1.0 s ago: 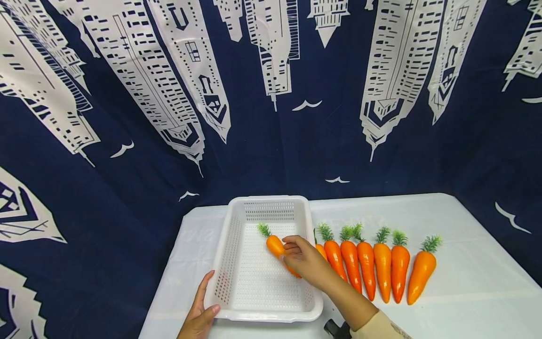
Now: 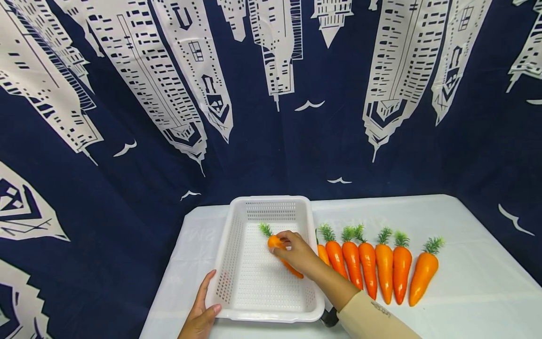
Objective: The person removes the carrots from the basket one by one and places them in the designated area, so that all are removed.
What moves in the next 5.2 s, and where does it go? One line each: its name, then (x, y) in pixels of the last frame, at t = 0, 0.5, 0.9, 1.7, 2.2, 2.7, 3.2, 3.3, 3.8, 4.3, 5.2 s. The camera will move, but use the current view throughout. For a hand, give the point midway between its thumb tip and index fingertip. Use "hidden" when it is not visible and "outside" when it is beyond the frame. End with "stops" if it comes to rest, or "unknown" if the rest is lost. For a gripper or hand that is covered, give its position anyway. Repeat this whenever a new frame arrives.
orange toy carrot with green leaves: (282, 252) (282, 252) (281, 253) (277, 259) (276, 262) (271, 259) (263, 260) (264, 259) (262, 257) (261, 251) (268, 237)
right hand: (279, 244) (276, 248) (276, 254) (275, 271) (276, 275) (276, 268) (272, 261) (272, 261) (271, 260) (271, 255) (276, 240)

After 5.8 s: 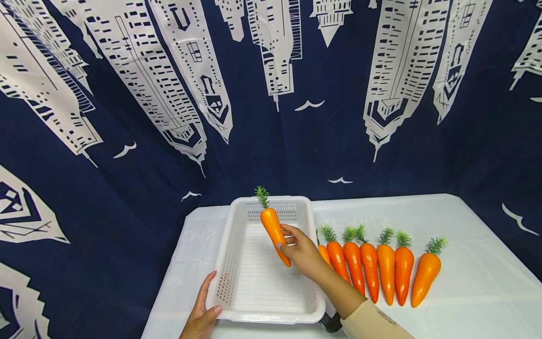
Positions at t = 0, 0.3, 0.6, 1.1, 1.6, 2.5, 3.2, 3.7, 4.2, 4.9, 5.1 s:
orange toy carrot with green leaves: (274, 232) (279, 233) (290, 234) (302, 236) (316, 236) (341, 239) (363, 243) (383, 250) (398, 254) (420, 262) (427, 264)
right hand: (283, 234) (288, 236) (298, 236) (310, 238) (324, 238) (350, 240) (372, 245) (391, 251) (408, 255) (433, 264) (438, 266)

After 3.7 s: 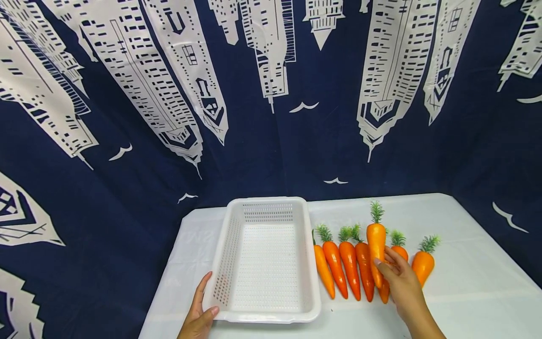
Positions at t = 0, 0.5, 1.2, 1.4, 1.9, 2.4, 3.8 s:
orange toy carrot with green leaves: (377, 249) (392, 252) (414, 260) (420, 262) (432, 270) (437, 278) (438, 281)
right hand: (385, 250) (401, 254) (426, 262) (431, 264) (443, 272) (448, 282) (457, 282)

